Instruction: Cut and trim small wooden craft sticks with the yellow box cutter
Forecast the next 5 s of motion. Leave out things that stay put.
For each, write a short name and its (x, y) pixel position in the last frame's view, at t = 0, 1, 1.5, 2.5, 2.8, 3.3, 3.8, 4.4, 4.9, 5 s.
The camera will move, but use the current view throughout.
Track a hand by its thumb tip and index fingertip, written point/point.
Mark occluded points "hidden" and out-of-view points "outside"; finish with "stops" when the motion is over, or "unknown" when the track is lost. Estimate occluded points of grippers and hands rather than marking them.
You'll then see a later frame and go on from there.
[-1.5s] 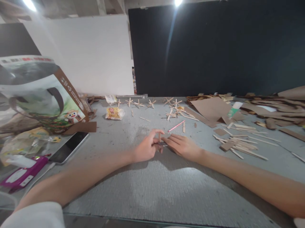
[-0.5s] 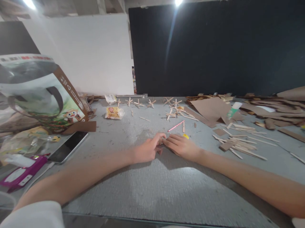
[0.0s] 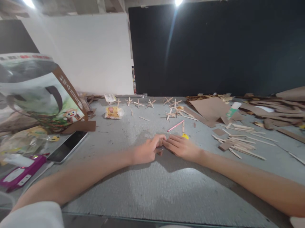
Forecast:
small wooden craft stick: (161, 141) (159, 137) (157, 134) (158, 137) (158, 136) (159, 134) (158, 133) (159, 134) stops
left hand: (160, 151)/(165, 143) (167, 149)/(164, 136) (167, 145)/(160, 127) (165, 146)/(164, 130) (165, 146)/(164, 130) (165, 145)/(162, 127) (163, 142)/(161, 126) (159, 146)/(162, 127) (160, 146)/(163, 133) (160, 146)/(164, 134)
right hand: (168, 146)/(158, 143) (169, 143)/(159, 137) (170, 141)/(161, 138) (173, 146)/(159, 143) (173, 146)/(160, 144) (169, 142)/(164, 140) stops

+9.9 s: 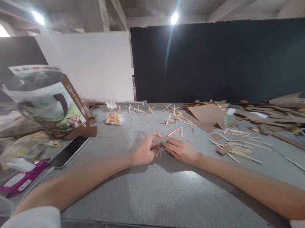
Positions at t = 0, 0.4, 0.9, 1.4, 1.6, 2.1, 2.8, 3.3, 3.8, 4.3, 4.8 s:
yellow and black box cutter: (167, 145) (168, 147) (167, 146) (167, 146) (168, 146) (172, 144) (175, 143) (170, 144) (170, 142) (174, 144) (170, 146)
left hand: (160, 151)/(161, 140) (161, 153)/(163, 141) (159, 152)/(162, 140) (162, 151)/(162, 140) (162, 151)/(162, 141) (164, 151)/(162, 138) (167, 148)/(161, 137) (165, 148)/(159, 137) (159, 153)/(163, 139) stops

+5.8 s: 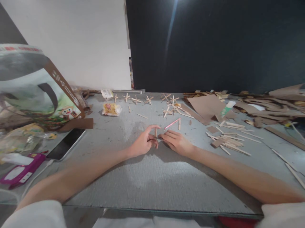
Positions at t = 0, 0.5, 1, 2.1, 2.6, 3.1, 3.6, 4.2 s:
yellow and black box cutter: (166, 137) (167, 138) (170, 137) (167, 112) (150, 100) (173, 118) (170, 132) (172, 129)
small wooden craft stick: (156, 134) (157, 135) (157, 133) (163, 134) (200, 146) (155, 122) (155, 122) (161, 127)
left hand: (155, 143)/(161, 129) (155, 144)/(162, 127) (157, 144)/(161, 127) (160, 138)/(161, 143) (190, 148)/(197, 149) (157, 124)/(158, 129) (158, 125)/(156, 128) (161, 128)/(157, 131)
right hand: (164, 140)/(157, 139) (164, 141)/(157, 139) (166, 141)/(156, 136) (163, 97)/(162, 102) (148, 84)/(146, 89) (167, 108)/(166, 115) (166, 134)/(167, 134) (170, 130)/(168, 130)

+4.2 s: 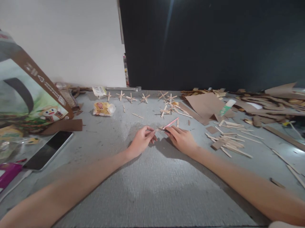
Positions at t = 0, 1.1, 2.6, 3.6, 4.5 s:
yellow and black box cutter: (170, 131) (172, 134) (173, 138) (174, 133) (172, 129)
small wooden craft stick: (158, 129) (160, 134) (161, 136) (160, 137) (155, 136)
left hand: (158, 130)/(154, 133) (158, 131)/(158, 138) (160, 133)/(159, 139) (160, 133)/(159, 141) (157, 137)/(156, 142)
right hand: (167, 133)/(165, 132) (168, 135)/(166, 134) (166, 136)/(167, 138) (162, 139)/(170, 142) (171, 132)/(168, 131)

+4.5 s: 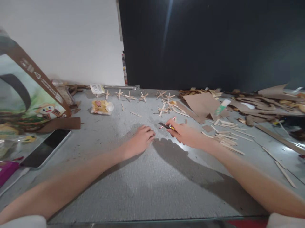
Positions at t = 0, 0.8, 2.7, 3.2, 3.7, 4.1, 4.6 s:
yellow and black box cutter: (169, 128) (166, 138) hidden (156, 138) (162, 135) (166, 132) (164, 137)
small wooden craft stick: (153, 135) (153, 142) (154, 144) (154, 144) (148, 125) (151, 124) (151, 128)
left hand: (155, 136)/(154, 140) (151, 154)/(157, 146) (148, 153)/(155, 146) (147, 153)/(154, 147) (141, 136)/(139, 124) (158, 130)/(154, 122) (156, 133)/(154, 127)
right hand: (168, 130)/(166, 130) (170, 139)/(161, 138) unknown

